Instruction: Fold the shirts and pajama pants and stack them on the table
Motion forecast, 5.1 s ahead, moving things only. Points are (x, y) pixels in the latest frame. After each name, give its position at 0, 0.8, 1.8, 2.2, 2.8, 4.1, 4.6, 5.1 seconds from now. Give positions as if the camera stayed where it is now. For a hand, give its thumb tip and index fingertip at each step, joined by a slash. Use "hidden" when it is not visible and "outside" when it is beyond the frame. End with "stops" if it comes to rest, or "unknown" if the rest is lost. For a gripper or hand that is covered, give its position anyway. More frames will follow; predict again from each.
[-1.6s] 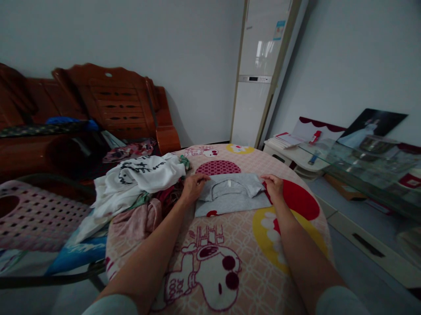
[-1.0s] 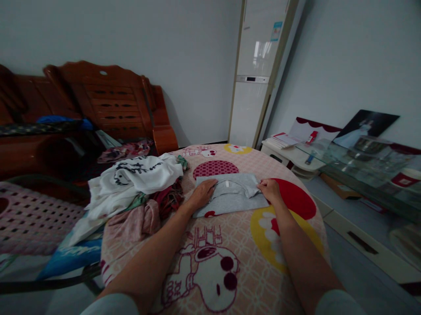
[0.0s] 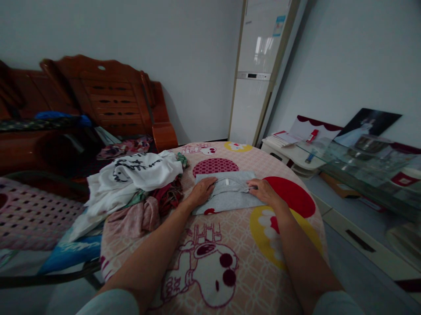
left hand: (213, 186)/(218, 181) (214, 187)/(218, 180) (214, 187)/(210, 177) (204, 181)/(204, 175) (199, 175)/(196, 178) (202, 180)/(204, 172) (227, 188)/(229, 183) (230, 182)/(229, 188)
right hand: (252, 191)/(247, 190) (236, 179)/(234, 171) (239, 183)/(243, 175) (240, 183)/(244, 175) (246, 181)/(244, 176) (247, 181)/(246, 176) (245, 181)/(242, 177) (246, 181)/(242, 177)

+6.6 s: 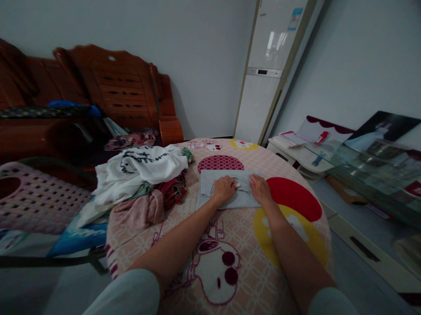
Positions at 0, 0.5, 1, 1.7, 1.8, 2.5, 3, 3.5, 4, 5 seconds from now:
gray t-shirt: (237, 192) (234, 189) (231, 189) (231, 190) (231, 190) (261, 171) (296, 170) (288, 176) stops
left hand: (236, 183)/(235, 186) (216, 169)/(216, 162) (203, 174)/(200, 178) (208, 181)/(203, 182) (207, 182)/(202, 183) (236, 152)/(236, 150) (290, 161)/(288, 155) (243, 187)/(247, 181) (198, 159)/(201, 151) (164, 161)/(168, 161)
right hand: (250, 180)/(248, 176) (252, 180)/(248, 176) (258, 179)/(260, 180) (258, 181)/(258, 180) (258, 181)/(259, 179) (283, 176)/(282, 173) (305, 188)/(305, 184) (296, 181)/(299, 175) (243, 187)/(239, 184) (244, 187)/(240, 185)

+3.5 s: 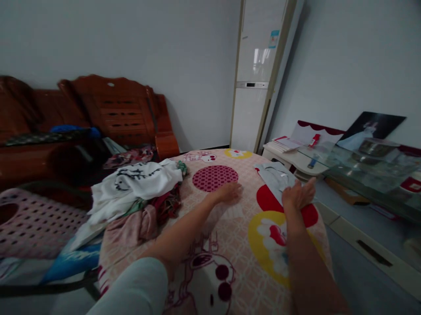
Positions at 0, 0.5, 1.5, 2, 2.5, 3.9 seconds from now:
white t-shirt with black lettering: (139, 178) (139, 178) (144, 183) (199, 189) (219, 195) (223, 194)
left hand: (238, 196)/(242, 189) (191, 171)/(194, 164) (158, 176)/(161, 175) (237, 184)/(240, 183) (206, 177)/(209, 174) (224, 190)/(226, 186)
right hand: (290, 186)/(292, 180) (238, 196)/(235, 193) (240, 196)/(236, 193) (238, 195)/(237, 190) unknown

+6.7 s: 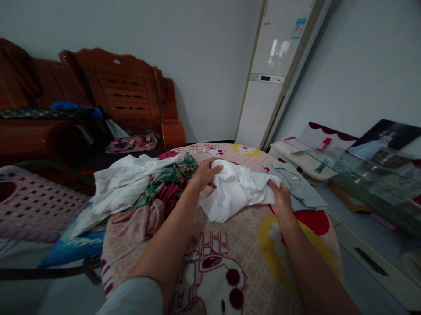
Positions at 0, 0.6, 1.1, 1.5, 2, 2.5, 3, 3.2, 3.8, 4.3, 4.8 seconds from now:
white t-shirt with black lettering: (237, 188) (236, 191) (236, 191) (235, 189) (238, 187) (230, 184) (237, 185) (234, 184) (231, 186) (233, 192) (232, 196)
right hand: (267, 182)/(268, 180) (269, 185)/(270, 179) (261, 192)/(261, 179) (265, 188)/(264, 182) (265, 190)/(265, 180) (278, 183)/(280, 175) (256, 195)/(257, 188) (271, 192)/(267, 187) (264, 191)/(267, 192) (279, 197)/(274, 192) (246, 228)/(238, 225)

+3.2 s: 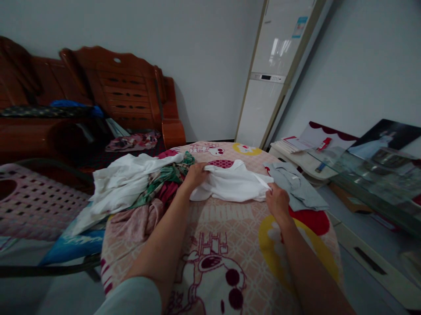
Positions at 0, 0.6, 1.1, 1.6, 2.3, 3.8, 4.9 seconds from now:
white t-shirt with black lettering: (234, 183) (231, 185) (233, 191) (231, 195) (231, 196) (227, 182) (229, 178)
left hand: (206, 172)/(209, 171) (200, 176)/(199, 176) (201, 166)/(198, 171) (214, 175)/(216, 174) (205, 166)/(206, 169) (203, 178)/(195, 159) (200, 176)/(199, 170)
right hand: (271, 191)/(267, 186) (264, 190)/(266, 192) (278, 197)/(274, 191) (246, 227)/(238, 224) (254, 196)/(252, 194) (252, 183)/(253, 178) (260, 182)/(260, 183)

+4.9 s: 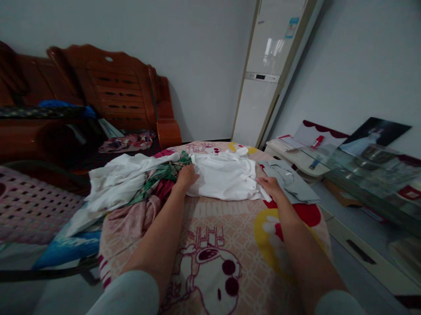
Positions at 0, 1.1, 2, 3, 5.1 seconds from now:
white t-shirt with black lettering: (225, 176) (229, 174) (231, 174) (231, 189) hidden
left hand: (197, 175)/(196, 169) (213, 190)/(216, 182) (206, 179)/(208, 178) (232, 232)/(232, 222) (256, 235)/(258, 215)
right hand: (256, 180)/(256, 181) (268, 184)/(266, 187) (267, 187)/(265, 187) (292, 194)/(290, 194) unknown

